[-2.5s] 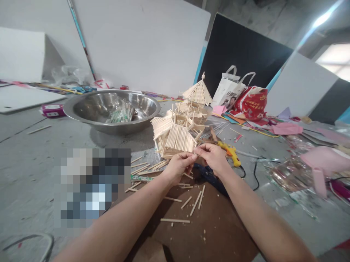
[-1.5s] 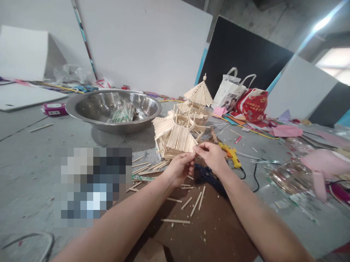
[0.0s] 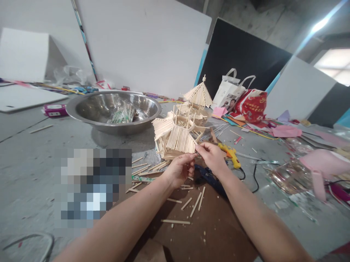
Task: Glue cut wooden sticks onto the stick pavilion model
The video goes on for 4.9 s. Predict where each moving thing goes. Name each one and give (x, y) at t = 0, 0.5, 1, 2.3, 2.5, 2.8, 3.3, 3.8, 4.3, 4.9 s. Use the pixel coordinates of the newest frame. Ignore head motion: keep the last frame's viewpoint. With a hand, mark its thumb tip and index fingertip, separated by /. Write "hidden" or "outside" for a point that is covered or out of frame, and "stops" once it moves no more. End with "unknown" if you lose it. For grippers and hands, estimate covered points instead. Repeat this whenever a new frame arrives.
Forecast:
blue cutting shears: (208, 177) (208, 177) (208, 177) (208, 177) (208, 177) (208, 177) (208, 177) (208, 177) (208, 177) (205, 191)
left hand: (195, 156)/(197, 156) (204, 170)/(207, 175) (195, 172)/(191, 180) (153, 179)/(154, 181) (150, 173)/(149, 176) (142, 169)/(141, 169) (140, 168)/(144, 165) (172, 186)/(169, 185) (168, 188)/(165, 187) (163, 179)/(160, 181)
right hand: (196, 146)/(197, 153) (206, 145)/(205, 154) (199, 163)/(199, 165) (191, 179)/(189, 178) (192, 178)/(190, 177) (197, 172)/(194, 172) (194, 177)/(189, 175) (183, 189)/(177, 183) (187, 181)/(181, 176) (201, 173)/(198, 172)

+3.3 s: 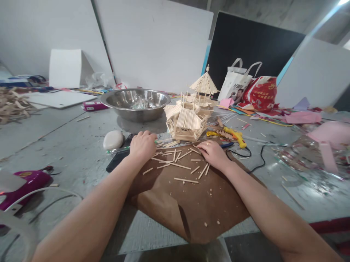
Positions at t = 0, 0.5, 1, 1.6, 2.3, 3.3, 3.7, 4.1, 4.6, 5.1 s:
blue cutting shears: (226, 147) (226, 147) (226, 147) (207, 152) (221, 153) stops
cut wooden stick: (186, 180) (186, 180) (186, 180) (186, 180) (186, 180) (186, 157) (189, 142) (182, 133) (174, 123) (176, 123)
left hand: (155, 142)/(157, 142) (181, 156)/(179, 157) (178, 157)/(176, 158) (173, 150)/(170, 153) (170, 148)/(170, 150) (176, 146)/(175, 149) (192, 153)/(194, 142) (179, 154)/(180, 156) (174, 128)/(174, 132) (174, 128)/(174, 132)
right hand: (199, 150)/(195, 149) (190, 158)/(185, 155) (194, 154)/(189, 151) (205, 145)/(203, 146) (207, 163)/(205, 164) (192, 163)/(193, 165) (190, 149)/(191, 152) (191, 156)/(192, 157) stops

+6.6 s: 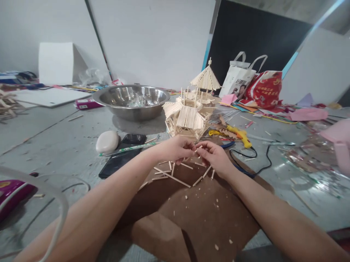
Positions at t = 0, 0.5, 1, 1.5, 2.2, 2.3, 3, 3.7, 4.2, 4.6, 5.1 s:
cut wooden stick: (195, 150) (200, 148) (175, 122) (177, 119) (177, 120) (176, 120) hidden hidden hidden hidden hidden
cut wooden stick: hidden hidden hidden hidden hidden hidden hidden hidden hidden (182, 134) (199, 148)
left hand: (196, 155)/(195, 157) (199, 152)/(192, 158) (177, 126)/(174, 133) (177, 124)/(175, 131) (177, 123)/(176, 129) (177, 123)/(175, 129) (160, 150)/(157, 151) (151, 151)/(150, 152) (152, 151)/(154, 151) (183, 142)/(183, 142) (197, 155)/(194, 158)
right hand: (197, 150)/(196, 149) (202, 145)/(201, 145) (194, 153)/(194, 156) (193, 155)/(192, 158) (193, 156)/(193, 158) (193, 156)/(193, 158) (195, 158)/(194, 160) (194, 160)/(193, 163) (193, 161)/(193, 163) (196, 154)/(194, 154) (202, 147)/(200, 149)

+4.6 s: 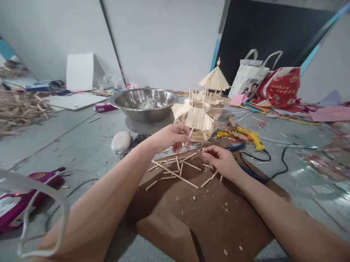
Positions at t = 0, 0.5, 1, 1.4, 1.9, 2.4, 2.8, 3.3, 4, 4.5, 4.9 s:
blue cutting shears: (236, 158) (236, 158) (236, 158) (236, 158) (236, 158) (236, 158) (236, 158) (236, 158) (236, 158) (233, 157) (236, 148)
cut wooden stick: (190, 134) (208, 148) (185, 123) (185, 120) (185, 118) (185, 118) (185, 118) (186, 117) (185, 120) (198, 129) (204, 126)
left hand: (191, 142)/(192, 142) (206, 155)/(203, 158) (187, 128)/(184, 133) (186, 124)/(183, 130) (186, 122)/(184, 128) (186, 122)/(184, 127) (186, 122)/(184, 127) (187, 121)/(184, 127) (185, 123)/(182, 129) (196, 135)/(193, 140) (203, 133)/(200, 138)
right hand: (204, 155)/(203, 154) (211, 148)/(209, 149) (205, 151)/(204, 154) (203, 153)/(202, 155) (203, 153)/(202, 156) (203, 153)/(202, 156) (203, 153)/(202, 156) (203, 153)/(202, 156) (220, 143)/(218, 145) (238, 168)/(234, 156) (244, 155)/(235, 148)

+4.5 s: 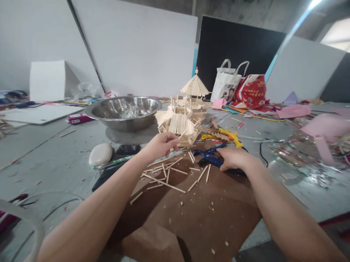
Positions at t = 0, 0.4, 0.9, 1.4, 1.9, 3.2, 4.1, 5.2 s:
blue cutting shears: (216, 159) (217, 150) (235, 124) (225, 131) (209, 135) (202, 140) (202, 140) (197, 149)
cut wooden stick: (181, 136) (186, 133) (182, 129) (180, 136) (192, 136) (194, 140) (194, 141) (167, 126)
left hand: (180, 142)/(177, 146) (185, 140)/(183, 145) (183, 134)/(185, 137) (184, 140)/(184, 147) (189, 144)/(188, 151) (192, 147)/(189, 155) (193, 148)/(190, 156) (170, 130)/(163, 136)
right hand: (222, 168)/(218, 158) (227, 156)/(218, 150) (232, 140)/(231, 139) (215, 156)/(200, 148) (205, 148)/(205, 142) (202, 151)/(203, 149) (201, 149)/(202, 149) (202, 158)/(202, 151)

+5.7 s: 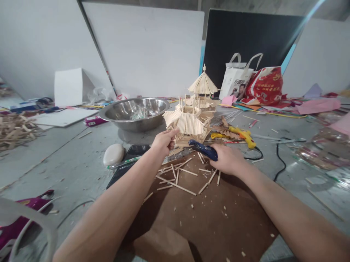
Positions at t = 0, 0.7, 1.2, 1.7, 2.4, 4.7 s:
blue cutting shears: (206, 150) (205, 154) (203, 157) (204, 158) (210, 165) (210, 165)
yellow hot glue gun: (241, 134) (241, 134) (241, 134) (241, 134) (239, 131) (195, 114)
right hand: (211, 159)/(210, 151) (205, 163)/(210, 156) (201, 166)/(210, 156) (202, 167)/(209, 155) (241, 135)/(243, 137) (190, 124)/(193, 119)

